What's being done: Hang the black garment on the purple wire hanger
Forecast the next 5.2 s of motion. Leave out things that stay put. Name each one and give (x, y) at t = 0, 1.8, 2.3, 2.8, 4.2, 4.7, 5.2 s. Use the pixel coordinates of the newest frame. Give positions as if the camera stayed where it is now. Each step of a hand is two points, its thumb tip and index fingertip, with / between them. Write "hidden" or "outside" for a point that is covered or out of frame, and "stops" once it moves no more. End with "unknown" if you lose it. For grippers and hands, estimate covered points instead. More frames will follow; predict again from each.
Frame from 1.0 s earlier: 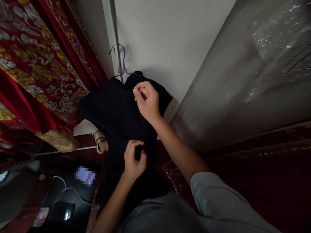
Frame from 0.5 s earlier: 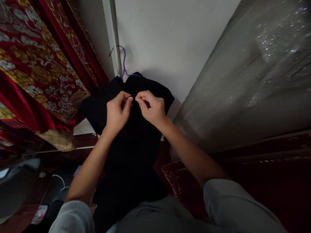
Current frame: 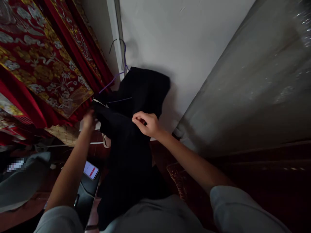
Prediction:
black garment: (129, 136) (124, 150) (132, 130) (134, 130) hidden (126, 129) (134, 133)
purple wire hanger: (122, 74) (122, 74) (122, 74) (122, 74) hidden hidden (117, 80)
right hand: (135, 121)/(134, 123) (141, 105)/(145, 107) unknown

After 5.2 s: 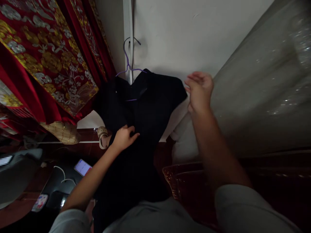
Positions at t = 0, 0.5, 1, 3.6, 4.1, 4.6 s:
black garment: (136, 133) (135, 130) (137, 128) (125, 155) (126, 166) (129, 153)
left hand: (137, 133)/(134, 133) (131, 139)/(132, 135) (133, 132)/(133, 133) (97, 91)/(100, 91) (125, 127)/(130, 120) (122, 124)/(114, 128)

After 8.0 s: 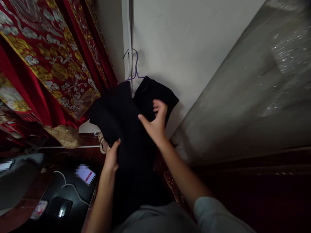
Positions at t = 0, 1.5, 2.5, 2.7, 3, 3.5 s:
left hand: (121, 139)/(118, 136) (133, 149)/(135, 149) (136, 149)/(137, 148) (135, 149)/(137, 149) (131, 149)/(132, 149) (137, 148)/(138, 150)
right hand: (143, 117)/(154, 103) (133, 150)/(138, 152) (139, 146)/(140, 147) (139, 146)/(139, 147) (135, 149)/(135, 154) (141, 116)/(142, 120)

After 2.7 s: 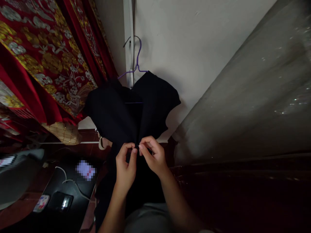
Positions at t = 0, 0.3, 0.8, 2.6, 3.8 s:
black garment: (134, 133) (134, 133) (134, 132) (137, 134) (135, 149)
left hand: (135, 148)/(138, 148) (131, 148)/(133, 147) (137, 146)/(138, 148) (95, 110)/(103, 118) (123, 132)/(123, 128)
right hand: (139, 145)/(140, 146) (135, 147)/(136, 153) (143, 112)/(143, 116) (146, 133)/(149, 137) (157, 87)/(164, 93)

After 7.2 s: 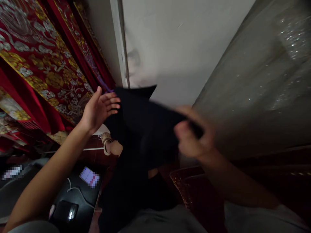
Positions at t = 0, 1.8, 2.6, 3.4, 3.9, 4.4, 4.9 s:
black garment: (141, 146) (136, 139) (125, 136) (131, 136) (130, 136) (129, 138) (136, 138)
purple wire hanger: (106, 87) (127, 81) (121, 87) stops
left hand: (105, 86)/(116, 98) (133, 136)/(132, 135) (128, 146)/(131, 144) (133, 147)/(137, 144) (133, 152)/(125, 141) (131, 150)/(132, 152) (134, 122)/(134, 116)
right hand: (172, 119)/(162, 110) (180, 81)/(178, 83) (129, 145)/(133, 144) (136, 147)/(138, 145) (138, 146)/(141, 153) (127, 131)/(127, 137) (129, 95)/(131, 104)

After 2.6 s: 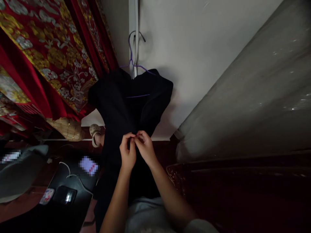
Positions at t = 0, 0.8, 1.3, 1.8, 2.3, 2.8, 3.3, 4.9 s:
black garment: (129, 126) (137, 126) (135, 126) (134, 128) (143, 128) (133, 133) (130, 131) (141, 149)
left hand: (132, 137)/(135, 135) (138, 138)/(142, 135) (138, 142)/(130, 131) (135, 141)/(136, 142) (142, 111)/(141, 106) (136, 78)/(135, 83) (91, 62)/(97, 72) (121, 132)/(118, 131)
right hand: (133, 135)/(136, 135) (141, 138)/(143, 136) (144, 137)/(146, 144) (133, 121)/(132, 128) (139, 81)/(141, 91) (137, 86)/(137, 93) (137, 108)/(137, 114) (155, 99)/(164, 96)

